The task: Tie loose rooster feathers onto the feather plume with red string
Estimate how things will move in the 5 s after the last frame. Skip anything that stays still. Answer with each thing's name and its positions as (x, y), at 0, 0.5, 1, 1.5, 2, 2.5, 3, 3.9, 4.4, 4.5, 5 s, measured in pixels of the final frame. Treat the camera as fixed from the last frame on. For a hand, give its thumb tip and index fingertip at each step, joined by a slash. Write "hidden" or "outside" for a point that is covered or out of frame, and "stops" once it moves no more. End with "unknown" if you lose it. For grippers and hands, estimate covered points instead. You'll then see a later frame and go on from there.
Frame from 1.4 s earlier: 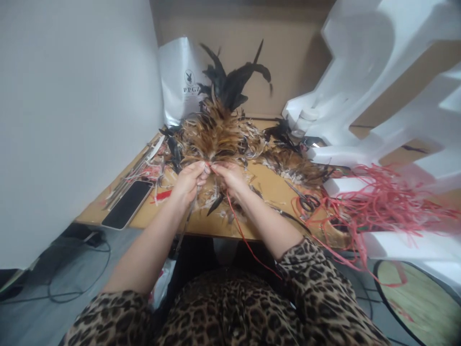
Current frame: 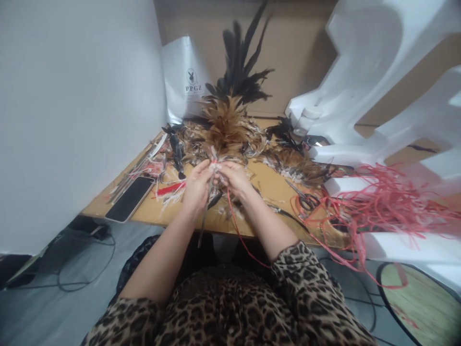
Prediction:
brown and black feather plume on a stick: (226, 120) (228, 125) (224, 135) (222, 134) (220, 135) (219, 137) (220, 139) (226, 143) (227, 141) (224, 141) (226, 137)
red string: (236, 227) (239, 226) (239, 227) (238, 227) (237, 224) (245, 224) (244, 224) (243, 223) (243, 223) (242, 223) (245, 233)
tuft of brown feathers: hidden hidden hidden hidden hidden (290, 158) (292, 161) (225, 165) (225, 167) (223, 167) hidden
left hand: (216, 167)/(213, 162) (220, 166)/(220, 170) (222, 169)/(222, 172) (218, 171)/(220, 175) (217, 170)/(217, 176) (218, 172)/(219, 175) (218, 175)/(219, 179) (222, 181)/(222, 183) (223, 180)/(225, 182) (222, 179)/(224, 182) (213, 181)/(214, 182)
right hand: (216, 165)/(216, 169) (220, 170)/(220, 176) (219, 171)/(221, 173) (216, 173)/(218, 175) (216, 173)/(217, 176) (282, 170)/(279, 170) (287, 170)/(288, 171) (222, 179)/(227, 180) (222, 179)/(227, 179) (221, 179)/(225, 178) (214, 187)/(211, 193)

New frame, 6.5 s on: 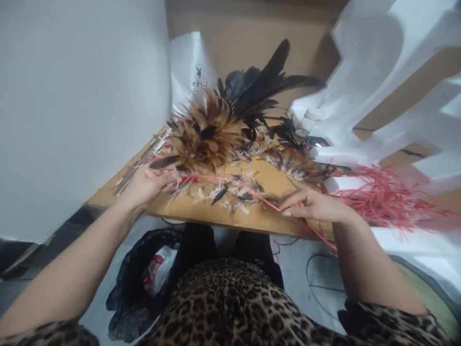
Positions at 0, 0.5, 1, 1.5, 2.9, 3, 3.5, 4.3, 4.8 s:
brown and black feather plume on a stick: (253, 149) (245, 136) (238, 143) (237, 143) (242, 123) (241, 124) (239, 129) (242, 128) (245, 131)
red string: (263, 200) (228, 178) (226, 182) (224, 180) (262, 205) (260, 200) (258, 200) (261, 209) (258, 209)
tuft of brown feathers: hidden hidden hidden hidden (292, 154) (292, 154) (292, 157) (245, 141) (242, 144)
right hand: (283, 212)/(275, 210) (220, 180)/(219, 181) (225, 182)/(222, 182) (221, 178)/(221, 180) (254, 158)/(253, 165) (265, 159)/(264, 162) (283, 167)/(286, 166) (242, 157)/(245, 159) (236, 157)/(238, 162)

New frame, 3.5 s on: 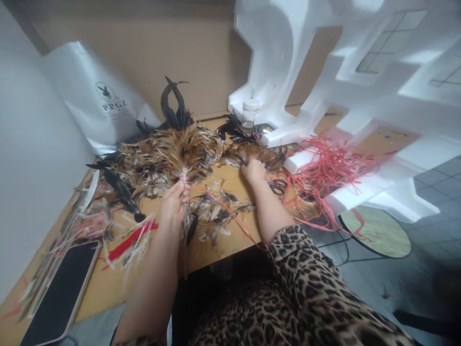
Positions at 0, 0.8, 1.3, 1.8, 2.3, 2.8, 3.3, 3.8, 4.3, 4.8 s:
brown and black feather plume on a stick: (181, 149) (184, 147) (188, 148) (190, 149) (191, 149) (206, 149) (204, 144) (202, 143) (198, 148) (198, 160)
red string: (235, 217) (241, 229) (238, 230) (240, 231) (242, 231) (244, 234) (244, 235) (245, 236) (245, 242) (243, 240)
tuft of brown feathers: (249, 155) (189, 166) (189, 168) (190, 168) (192, 169) hidden hidden hidden hidden hidden
left hand: (187, 181)/(186, 182) (190, 182)/(190, 181) (191, 181)/(194, 187) (194, 183)/(195, 185) (193, 183)/(194, 186) (201, 186)/(203, 185) (197, 193)/(194, 185) (197, 193)/(192, 185) (185, 193)/(182, 185) (172, 205)/(169, 191)
right hand: (245, 166)/(247, 164) (196, 181)/(203, 180) (191, 183)/(197, 185) (194, 180)/(200, 179) (192, 184)/(198, 188) (198, 181)/(204, 187) (196, 186)/(201, 192) (196, 188)/(197, 193) (190, 194)/(191, 195) (183, 202)/(180, 205)

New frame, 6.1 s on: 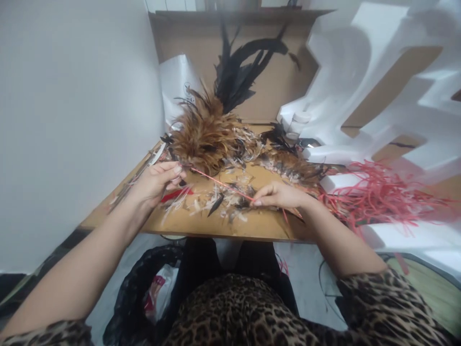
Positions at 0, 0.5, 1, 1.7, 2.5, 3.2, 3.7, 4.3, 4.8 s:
brown and black feather plume on a stick: (207, 130) (234, 132) (235, 145) (237, 140) (234, 142) (233, 137) (225, 138) (228, 136) (231, 138)
red string: (238, 192) (245, 216) (250, 231) (247, 227) (249, 222) (256, 209) (255, 213) (254, 208) (249, 208)
tuft of brown feathers: hidden hidden hidden hidden hidden (287, 162) (290, 163) (260, 147) (229, 153)
left hand: (186, 170)/(185, 173) (221, 173)/(218, 174) (220, 177)/(218, 174) (227, 184)/(226, 172) (231, 176)/(230, 179) (225, 170)/(227, 169) (219, 168)/(223, 165) (222, 169)/(224, 167) (226, 173)/(227, 169)
right hand: (257, 205)/(251, 206) (219, 172)/(219, 177) (222, 181)/(218, 184) (224, 175)/(225, 177) (229, 178)/(230, 179) (259, 173)/(258, 178) (287, 171)/(291, 172) (257, 158)/(264, 162) (225, 166)/(229, 169)

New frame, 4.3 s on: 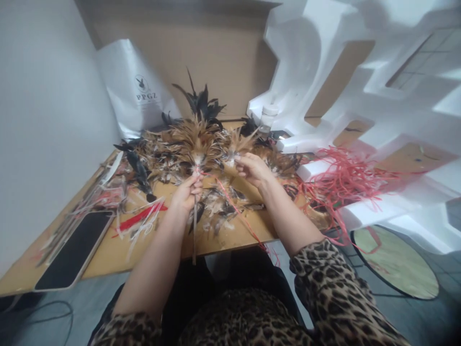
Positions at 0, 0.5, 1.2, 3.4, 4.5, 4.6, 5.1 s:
brown and black feather plume on a stick: (198, 136) (201, 138) (201, 138) (191, 161) (197, 146) stops
red string: (239, 213) (233, 215) (231, 217) (307, 190) (217, 248) (217, 249) (238, 259)
tuft of brown feathers: (235, 145) (201, 157) (201, 156) hidden hidden hidden hidden
left hand: (197, 175)/(199, 172) (202, 180)/(202, 175) (203, 174)/(203, 175) (126, 219)/(127, 215) (190, 196)/(182, 193) (189, 196)/(180, 194) (187, 190)/(181, 187)
right hand: (234, 158)/(242, 161) (199, 172)/(205, 174) (199, 169)/(207, 170) (241, 186)/(239, 188) (192, 194)/(192, 198) (193, 195)/(193, 198) (188, 190)/(189, 192)

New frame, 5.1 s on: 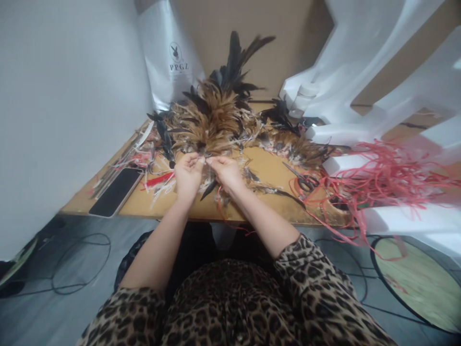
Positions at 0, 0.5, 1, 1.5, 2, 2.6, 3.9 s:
brown and black feather plume on a stick: (218, 115) (223, 107) (235, 102) (241, 102) (232, 108) stops
red string: (241, 229) (226, 210) (235, 203) (242, 195) (238, 194) (243, 196) (242, 188)
tuft of brown feathers: hidden hidden hidden hidden (284, 135) (284, 135) (229, 129)
left hand: (205, 159)/(200, 156) (216, 160)/(215, 151) (228, 154)/(228, 154) (237, 150)/(237, 148) (228, 153)/(230, 151) (222, 152)/(222, 148) (225, 152)/(225, 148)
right hand: (206, 159)/(207, 162) (214, 155)/(217, 157) (226, 153)/(231, 157) (235, 147)/(237, 152) (227, 147)/(230, 151) (262, 145)/(261, 149) (227, 142)/(232, 147)

